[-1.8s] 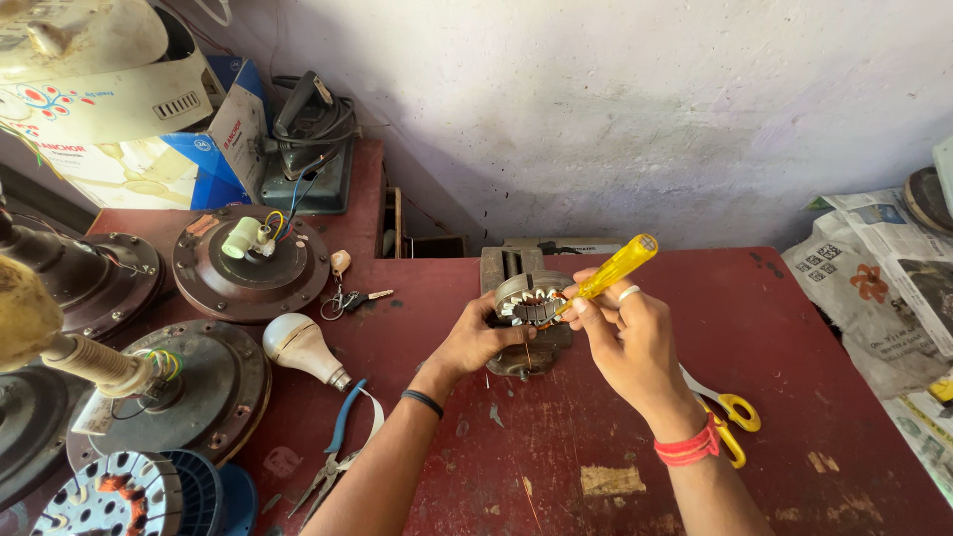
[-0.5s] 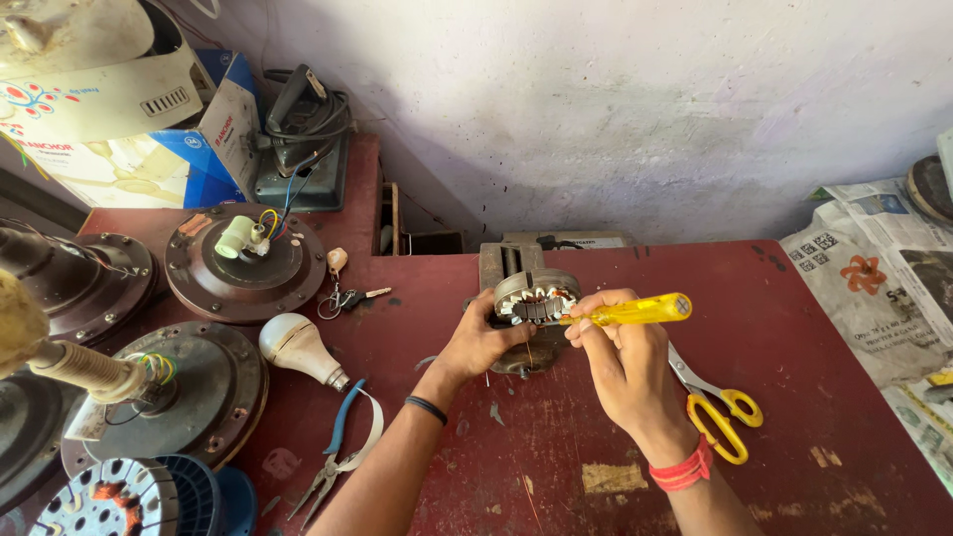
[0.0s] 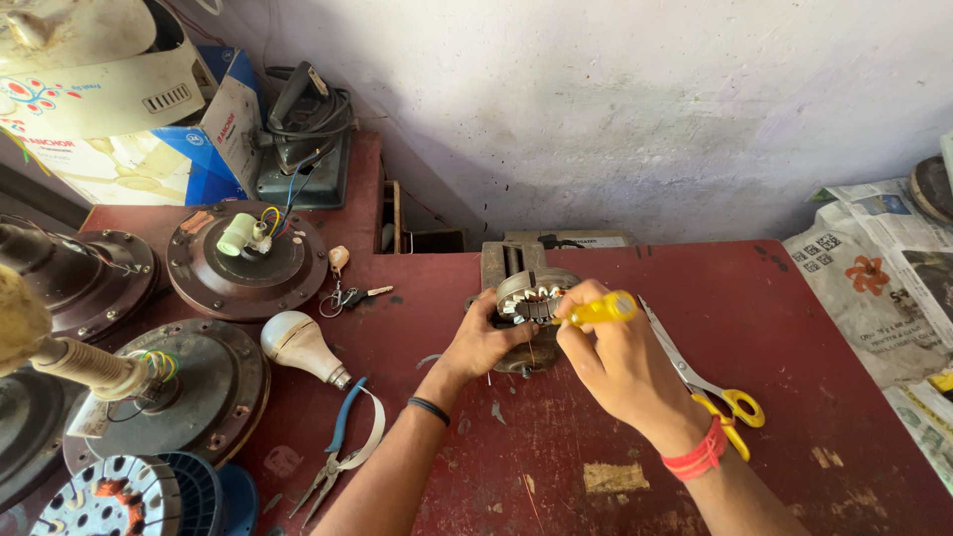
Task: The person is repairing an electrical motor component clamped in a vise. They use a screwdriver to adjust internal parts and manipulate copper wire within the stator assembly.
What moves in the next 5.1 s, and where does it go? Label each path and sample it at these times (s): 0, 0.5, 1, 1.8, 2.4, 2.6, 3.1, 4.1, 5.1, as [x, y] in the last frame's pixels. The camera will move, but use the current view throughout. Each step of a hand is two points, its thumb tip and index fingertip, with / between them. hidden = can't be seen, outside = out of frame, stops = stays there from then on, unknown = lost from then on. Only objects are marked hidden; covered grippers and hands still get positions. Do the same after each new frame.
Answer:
yellow-handled screwdriver: [590, 313] [610, 389] [630, 357] [649, 347] [658, 379] [636, 383] [603, 400] [614, 410] [587, 395]
right hand: [566, 327]/[568, 319] [584, 367]/[581, 374] [602, 347]/[595, 349] [626, 355]/[617, 350] [631, 366]/[623, 367] [612, 367]/[603, 369] [590, 386]/[579, 384] [598, 392]/[590, 396] [580, 384]/[569, 378]

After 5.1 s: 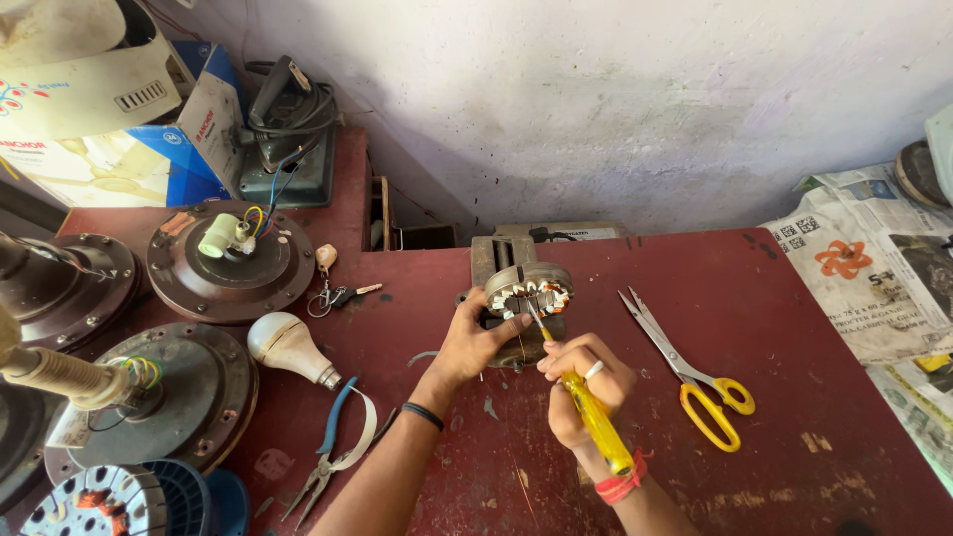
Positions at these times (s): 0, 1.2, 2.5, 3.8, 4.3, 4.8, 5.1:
yellow-handled screwdriver: [576, 387] [575, 388] [601, 198] [518, 232] [523, 229] [525, 223] [633, 190]
left hand: [528, 321]/[517, 308] [528, 325]/[512, 301] [531, 324]/[510, 283] [534, 322]/[514, 285] [534, 324]/[511, 286] [532, 320]/[501, 277] [532, 325]/[515, 288]
right hand: [569, 376]/[557, 370] [565, 373]/[559, 368] [575, 206]/[574, 216] [509, 249]/[514, 257] [512, 244]/[515, 248] [518, 231]/[521, 237] [618, 188]/[620, 193]

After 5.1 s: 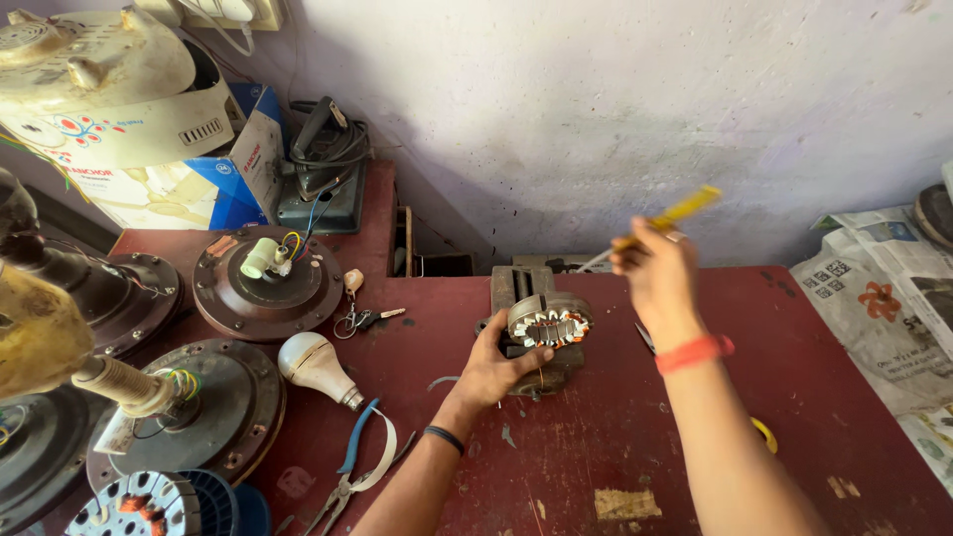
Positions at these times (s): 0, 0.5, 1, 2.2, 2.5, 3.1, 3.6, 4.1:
yellow-handled screwdriver: [652, 226] [689, 370] [615, 437] hidden hidden hidden hidden hidden
left hand: [552, 354]/[536, 317] [551, 361]/[535, 322] [550, 405]/[496, 314] unknown
right hand: [637, 224]/[639, 229] [644, 374]/[650, 374] [609, 455]/[630, 439] [539, 391]/[538, 371] [541, 385]/[541, 374] [553, 368]/[548, 368] [558, 358]/[550, 362] [558, 351]/[555, 356]

